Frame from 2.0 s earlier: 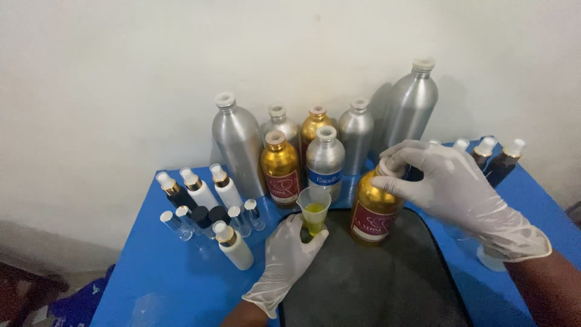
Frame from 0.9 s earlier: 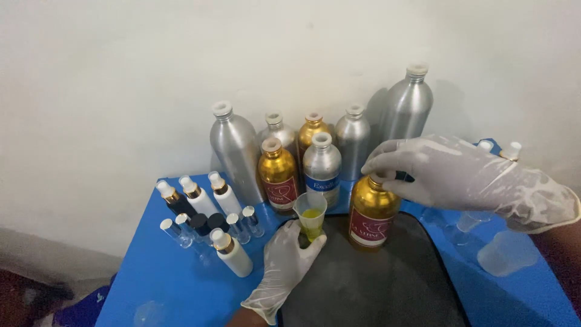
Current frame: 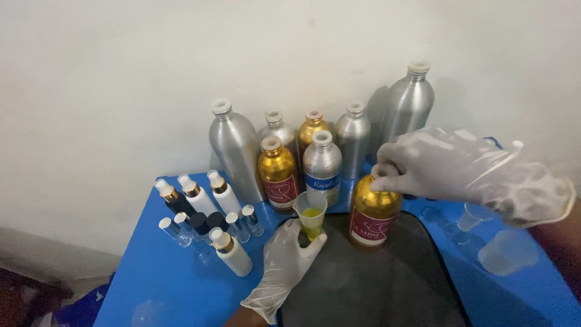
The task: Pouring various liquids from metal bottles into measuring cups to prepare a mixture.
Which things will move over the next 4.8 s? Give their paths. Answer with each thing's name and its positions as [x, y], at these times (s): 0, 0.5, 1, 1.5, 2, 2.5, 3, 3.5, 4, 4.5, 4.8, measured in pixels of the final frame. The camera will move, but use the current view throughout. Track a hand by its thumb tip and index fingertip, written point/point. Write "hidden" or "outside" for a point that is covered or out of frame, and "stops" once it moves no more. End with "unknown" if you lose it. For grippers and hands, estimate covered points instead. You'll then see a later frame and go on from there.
gold metal bottle with maroon label: [374, 212] [373, 210] [371, 209] [373, 197] [363, 170] [364, 167] [373, 160] stops
larger clear conical measuring cup: [310, 214] [309, 213] [310, 213] [310, 214] [310, 213] [310, 213] [318, 211] [345, 219] [400, 208] stops
left hand: [324, 237]/[306, 226] [323, 235]/[303, 224] [323, 234]/[305, 224] [324, 236]/[306, 225] [322, 235]/[307, 224] [324, 234]/[305, 225] [327, 238]/[316, 227] [348, 255]/[329, 228] [338, 267]/[316, 223] [338, 268]/[318, 221] [339, 263]/[316, 220]
right hand: [372, 190]/[385, 174] [365, 188]/[383, 175] [370, 183]/[385, 171] [368, 168]/[373, 151] [360, 140]/[365, 122] [354, 138]/[358, 111] [315, 235]/[315, 170] [332, 237]/[329, 186] [385, 217]/[388, 176] [390, 214]/[389, 178] [399, 217]/[411, 165]

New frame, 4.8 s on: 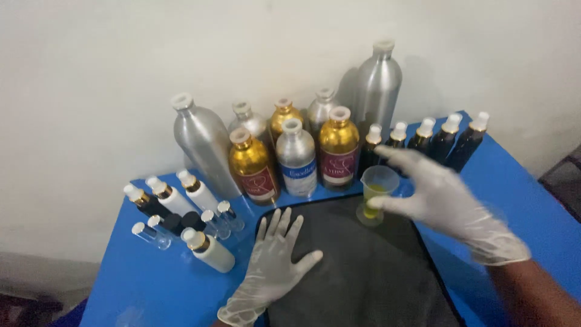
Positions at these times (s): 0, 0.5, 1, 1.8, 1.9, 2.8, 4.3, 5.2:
small clear measuring cup: [432, 198] [432, 198] [466, 177] [280, 217] stops
silver metal bottle with blue label: [297, 159] [297, 159] [297, 159] [297, 159] [297, 159] [295, 170] [338, 244] [276, 276]
left hand: [321, 256]/[296, 216] [314, 252]/[297, 221] [300, 246]/[292, 222] [296, 234]/[278, 218] [293, 234]/[278, 220] [295, 235]/[276, 237] [301, 236]/[273, 214] [312, 312]/[261, 233]
right hand: [372, 205]/[380, 152] [441, 201]/[452, 174] [474, 187]/[480, 160] [280, 226]/[282, 198] [278, 227]/[281, 202] [285, 140]/[295, 134] [337, 216]/[336, 188] [268, 273]/[286, 253]

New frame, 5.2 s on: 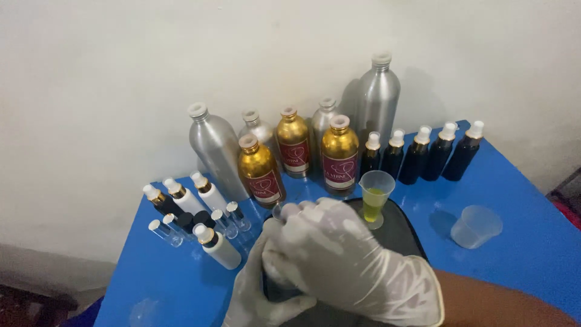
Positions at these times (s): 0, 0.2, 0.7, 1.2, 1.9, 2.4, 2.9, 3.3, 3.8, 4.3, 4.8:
small clear measuring cup: [282, 210] [282, 210] [282, 210] [282, 210] [282, 210] [282, 210] [282, 210] [282, 210] [280, 211] [326, 224] [349, 229]
silver metal bottle with blue label: [279, 266] [267, 273] [262, 273] [265, 275] [270, 273] [277, 271] [281, 271] [276, 266] [279, 263] [280, 264] [275, 266]
left hand: [311, 300]/[266, 227] [302, 293]/[255, 234] [298, 292]/[266, 242] [299, 292]/[261, 241] [301, 291]/[260, 239] [299, 293]/[259, 240] [305, 300]/[262, 243] [303, 292]/[268, 240] stops
right hand: [270, 259]/[286, 242] [257, 270]/[271, 253] [272, 267]/[265, 250] [270, 271]/[262, 252] [261, 274]/[260, 262] [286, 268]/[274, 254] [392, 265]/[397, 247] [347, 267]/[345, 235] [278, 233]/[285, 214] [332, 242]/[340, 229] [343, 248]/[351, 240]

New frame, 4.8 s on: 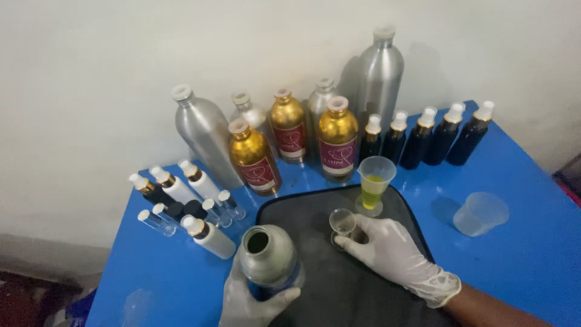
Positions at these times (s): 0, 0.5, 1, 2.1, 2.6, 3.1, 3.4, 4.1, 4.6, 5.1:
silver metal bottle with blue label: [269, 261] [270, 258] [276, 252] [276, 250] [273, 249] [276, 248] [281, 240] [297, 240] stops
left hand: [297, 288]/[259, 235] [297, 285]/[264, 235] [301, 280]/[264, 231] [304, 279]/[265, 229] [301, 277]/[264, 230] [298, 282]/[261, 225] [298, 277]/[257, 216] [304, 276]/[279, 211] stops

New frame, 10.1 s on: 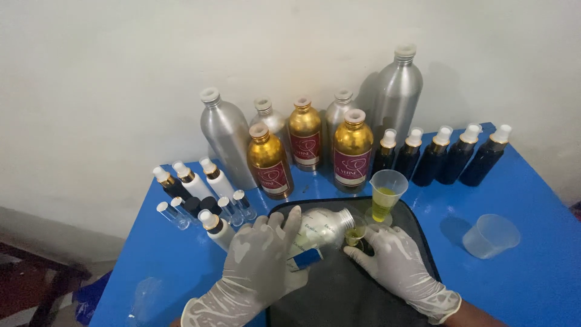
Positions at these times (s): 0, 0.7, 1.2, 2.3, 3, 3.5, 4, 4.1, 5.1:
silver metal bottle with blue label: [316, 235] [316, 235] [316, 233] [316, 235] [317, 235] [302, 220] [298, 240] stops
left hand: [304, 276]/[297, 205] [304, 275]/[296, 206] [305, 273]/[297, 204] [306, 273]/[296, 205] [305, 276]/[298, 204] [324, 255]/[282, 197] [326, 264]/[279, 210] [326, 268]/[279, 210] [324, 269]/[278, 212]
right hand: [347, 253]/[357, 236] [346, 253]/[359, 238] [347, 252]/[361, 237] [345, 253]/[362, 240] [346, 255]/[358, 239] [347, 254]/[359, 239] [346, 255]/[356, 234] [347, 255]/[357, 235] [387, 271]/[379, 243]

